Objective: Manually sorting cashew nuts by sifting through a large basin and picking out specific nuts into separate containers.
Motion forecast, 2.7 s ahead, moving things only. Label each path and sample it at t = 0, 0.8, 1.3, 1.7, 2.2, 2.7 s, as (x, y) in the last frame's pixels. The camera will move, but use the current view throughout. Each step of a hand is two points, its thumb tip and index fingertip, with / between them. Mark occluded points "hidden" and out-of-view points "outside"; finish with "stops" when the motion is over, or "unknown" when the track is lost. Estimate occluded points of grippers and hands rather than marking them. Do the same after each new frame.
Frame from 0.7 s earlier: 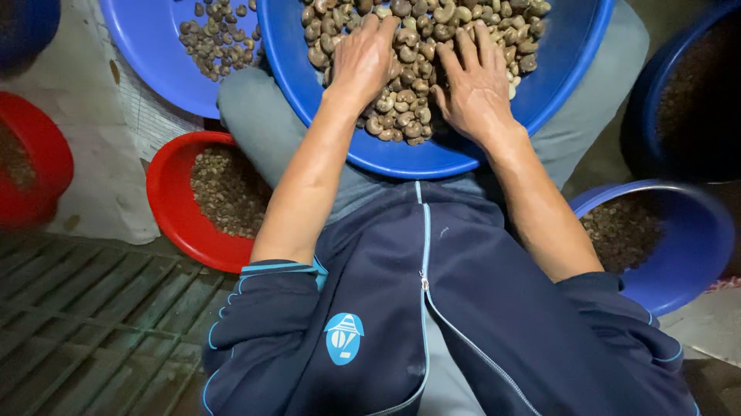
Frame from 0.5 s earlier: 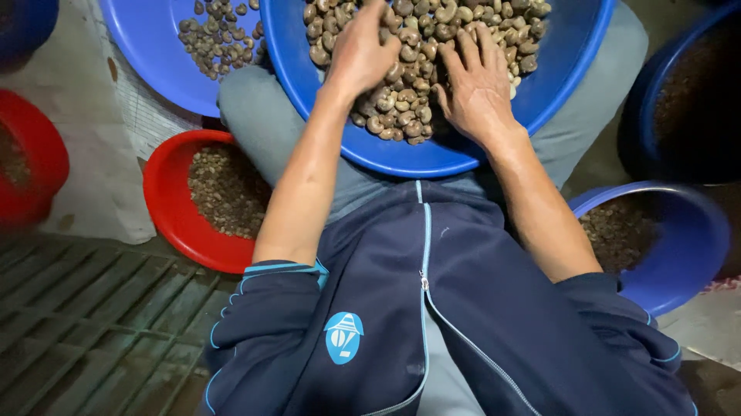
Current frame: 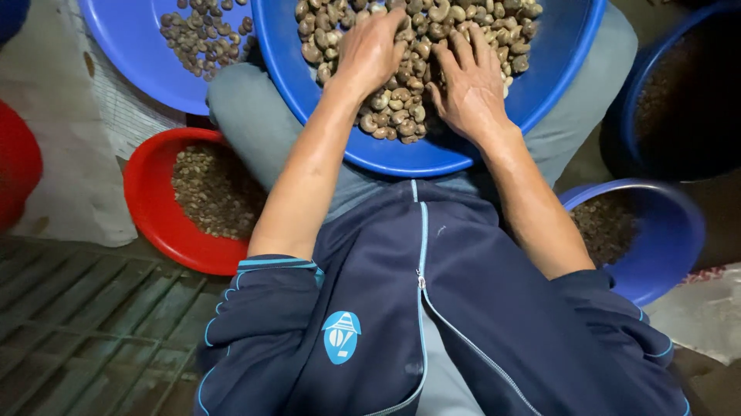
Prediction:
left hand: (399, 45)/(401, 14) (388, 19)/(397, 20) (404, 37)/(402, 13) (407, 40)/(402, 14) (403, 46)/(405, 18) (394, 12)/(400, 21)
right hand: (434, 84)/(438, 41) (433, 40)/(435, 31) (454, 28)/(455, 12) (434, 48)/(436, 19) (465, 11)/outside (434, 40)/(442, 33)

